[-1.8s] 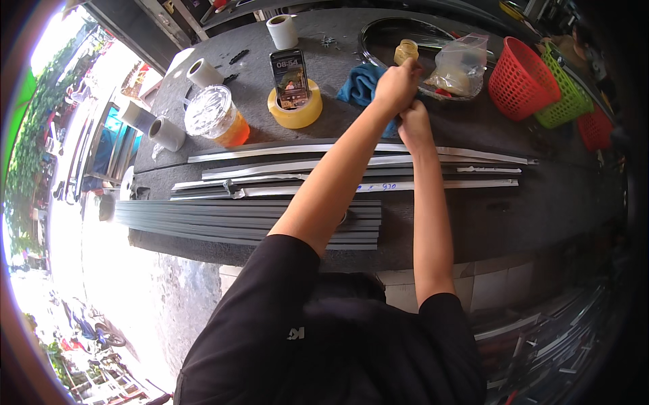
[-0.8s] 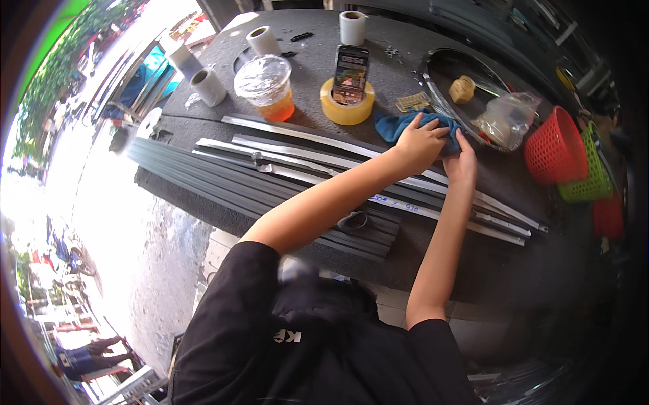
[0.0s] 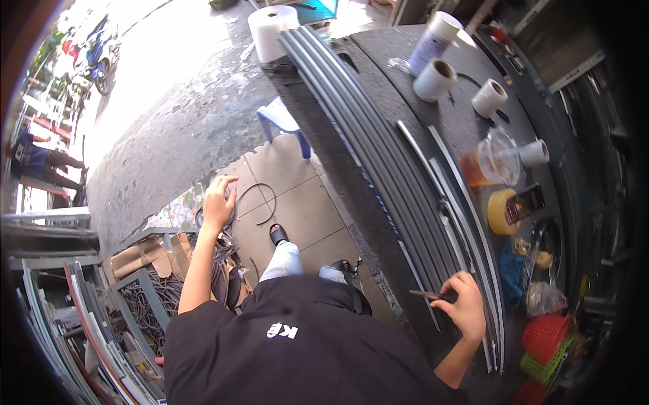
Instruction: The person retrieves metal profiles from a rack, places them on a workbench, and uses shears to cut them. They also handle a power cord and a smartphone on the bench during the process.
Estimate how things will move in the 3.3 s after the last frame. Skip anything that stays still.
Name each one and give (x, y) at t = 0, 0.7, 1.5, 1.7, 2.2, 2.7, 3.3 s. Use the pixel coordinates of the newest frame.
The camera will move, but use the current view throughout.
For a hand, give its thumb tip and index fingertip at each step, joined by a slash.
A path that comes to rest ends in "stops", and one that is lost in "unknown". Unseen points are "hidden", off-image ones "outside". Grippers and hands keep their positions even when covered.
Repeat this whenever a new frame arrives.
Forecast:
black-handled scissors: (438, 297) (283, 165) (265, 102) (263, 94) (259, 82) (192, 65) (110, 56)
left hand: (236, 191)/(238, 182) (221, 235)/(222, 235) (199, 160)/(201, 161) (188, 147)/(192, 149) (169, 104)/(171, 106) (203, 99)/(205, 103) (262, 133)/(268, 135)
right hand: (435, 305)/(446, 293) (269, 152)/(272, 154) (259, 102)/(262, 105) (261, 107)/(265, 109) (255, 84)/(256, 87) (249, 56)/(254, 57) (123, 62)/(112, 63)

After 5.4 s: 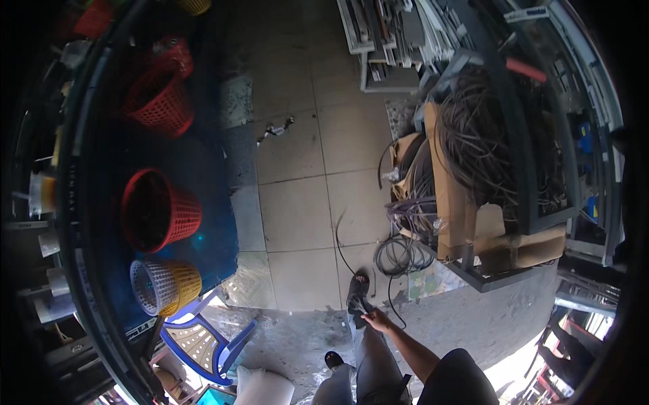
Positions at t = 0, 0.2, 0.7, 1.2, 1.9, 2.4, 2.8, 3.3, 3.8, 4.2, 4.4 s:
black-handled scissors: (363, 308) (342, 311) (295, 365) hidden hidden hidden hidden outside (520, 334) (476, 364) outside
long black rubber cord: (398, 257) (395, 281) (334, 398) hidden outside outside outside (448, 372) (465, 312) (457, 355) (478, 380)
left hand: (291, 367)/(292, 370) (290, 377)/(294, 379) (264, 382)/(267, 387) outside outside (380, 392)/(384, 384) (378, 313)/(377, 309) (399, 261)/(395, 261) (396, 304)/(392, 302) (428, 388)/(437, 381) (413, 335)/(415, 323)
right hand: (361, 315)/(366, 319) (342, 325)/(340, 326) (310, 386)/(296, 381) unknown

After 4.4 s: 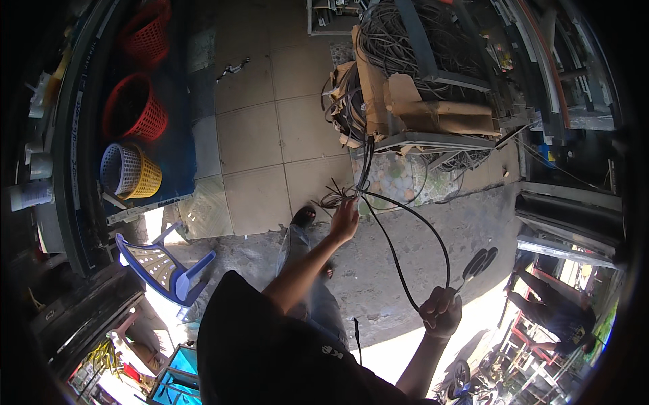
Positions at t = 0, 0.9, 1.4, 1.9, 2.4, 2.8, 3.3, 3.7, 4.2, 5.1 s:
black-handled scissors: (472, 273) hidden hidden hidden hidden outside outside (471, 371) (455, 318) (537, 297)
long black rubber cord: (431, 229) (451, 276) (452, 268) (432, 318) (470, 283) (488, 285) (455, 256) (467, 282) (440, 266) (479, 268)
left hand: (357, 210)/(356, 198) (352, 169)/(346, 158) (327, 131)/(331, 115) (334, 128)/(334, 124) (336, 174)/(322, 182) (389, 239)/(379, 249) (468, 284)/(460, 287) (464, 327)/(446, 333) (456, 316)/(448, 315) (360, 226)/(359, 223)

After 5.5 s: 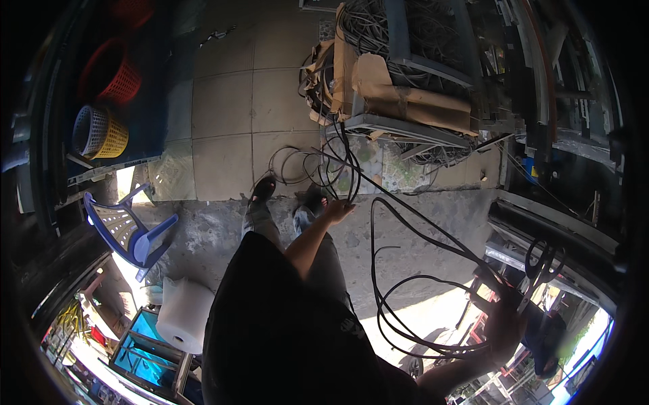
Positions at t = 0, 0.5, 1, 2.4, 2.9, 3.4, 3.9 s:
black-handled scissors: (538, 272) (544, 223) (525, 229) (497, 217) (474, 190) (454, 209) (489, 209)
long black rubber cord: (431, 238) (467, 255) (453, 267) (429, 225) (420, 218) (420, 232) (421, 239)
left hand: (355, 206)/(350, 211) (293, 177)/(285, 184) (277, 201)/(258, 212) (331, 173)/(325, 168) (223, 176)/(222, 187) (156, 194)/(175, 194) (211, 174)/(222, 145)
right hand: (514, 305)/(501, 303) (527, 249)/(512, 249) (508, 248)/(495, 246) (482, 258)/(480, 261) (466, 220)/(462, 216) (450, 225)/(442, 231) (473, 230)/(453, 237)

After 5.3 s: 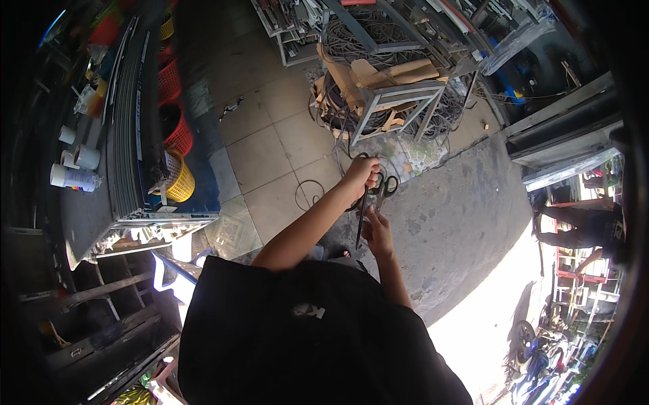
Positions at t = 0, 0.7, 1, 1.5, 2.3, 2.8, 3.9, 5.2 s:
black-handled scissors: (383, 192) (455, 230) (517, 238) (432, 277) (161, 202) (157, 190) (164, 222) (169, 235)
long black rubber cord: (363, 202) (386, 192) (367, 223) (321, 252) (180, 254) (179, 253) (172, 276) (180, 286)
blue plastic chair: (177, 275) (177, 275) (177, 275) (177, 275) (166, 310) (114, 323) stops
dark grey metal profile: hidden hidden hidden hidden (117, 156) (117, 156) (132, 160) (143, 180)
left hand: (379, 157)/(370, 163) (318, 159)/(322, 159) (302, 183)/(305, 176) (321, 193)/(318, 170) (229, 319)/(226, 313) (188, 269)/(191, 272) (153, 191)/(155, 183) (144, 210)/(174, 211)
right hand: (370, 207)/(358, 210) (431, 251)/(425, 238) (477, 245)/(471, 238) (393, 264)/(391, 261) (160, 222)/(168, 226) (153, 207)/(161, 215) (158, 243)/(165, 250) (164, 253)/(169, 257)

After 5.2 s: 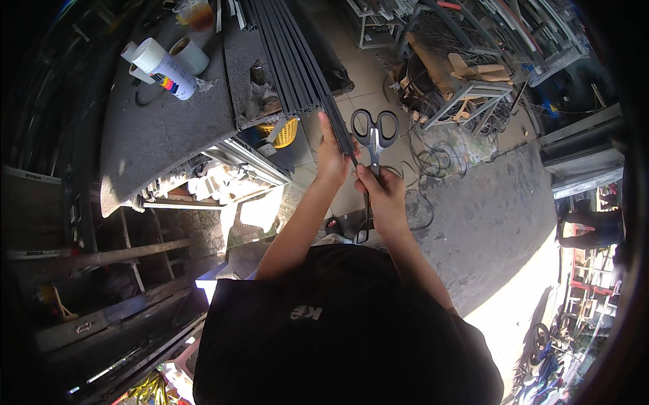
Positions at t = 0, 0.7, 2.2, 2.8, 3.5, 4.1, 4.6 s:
black-handled scissors: (374, 141) (383, 170) (384, 192) (416, 151) (325, 158) (219, 82) (219, 82)
long black rubber cord: (366, 211) (373, 192) (371, 183) (363, 178) (367, 197) (371, 190) (371, 197)
dark grey metal profile: (320, 81) (314, 71) (324, 83) (320, 75) (312, 59) (312, 59) (319, 76)
left hand: (316, 115)/(344, 129) (322, 102)/(339, 119) (327, 98)/(344, 120) (375, 165)/(362, 148) (318, 167)/(309, 181) (293, 121)/(286, 118) (332, 119)/(357, 125)
right hand: (358, 164)/(354, 172) (375, 198)/(370, 210) (379, 207)/(380, 208) (396, 183)/(383, 187) (423, 208)/(420, 186) (373, 220)/(372, 215) (378, 206)/(366, 215)

